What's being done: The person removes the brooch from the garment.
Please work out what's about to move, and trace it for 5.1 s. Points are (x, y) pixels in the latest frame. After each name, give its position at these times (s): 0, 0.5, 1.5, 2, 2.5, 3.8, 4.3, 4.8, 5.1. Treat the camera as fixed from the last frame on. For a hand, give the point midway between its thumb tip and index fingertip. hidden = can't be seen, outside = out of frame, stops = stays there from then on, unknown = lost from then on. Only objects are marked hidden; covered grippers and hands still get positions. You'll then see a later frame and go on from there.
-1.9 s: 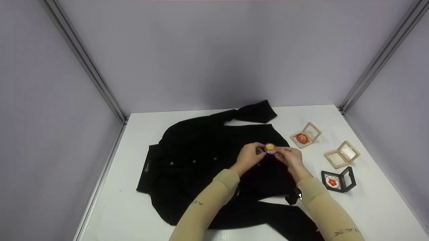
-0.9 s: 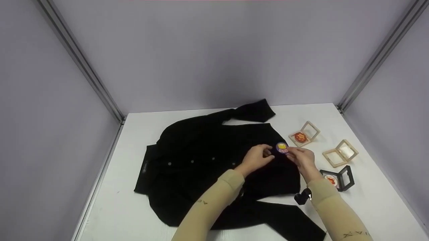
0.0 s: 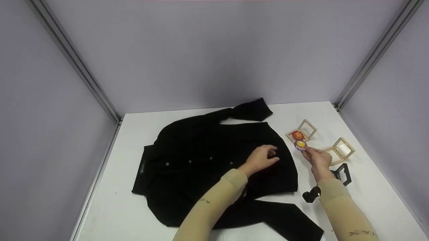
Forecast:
round purple and yellow brooch: (301, 145) (309, 146) (322, 147) (325, 149) (328, 152) (331, 154) stops
left hand: (277, 154) (280, 155) (285, 159) (288, 161) (290, 163) (290, 167) (288, 166) (283, 164) (280, 162)
right hand: (306, 147) (313, 149) (325, 152) unknown

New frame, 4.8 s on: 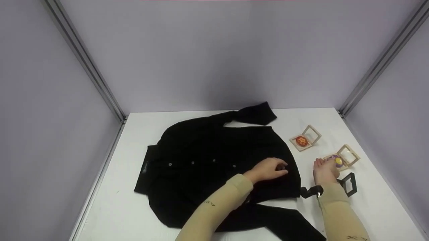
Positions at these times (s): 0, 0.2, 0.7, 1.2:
left hand: (286, 169) (283, 167) (276, 163) unknown

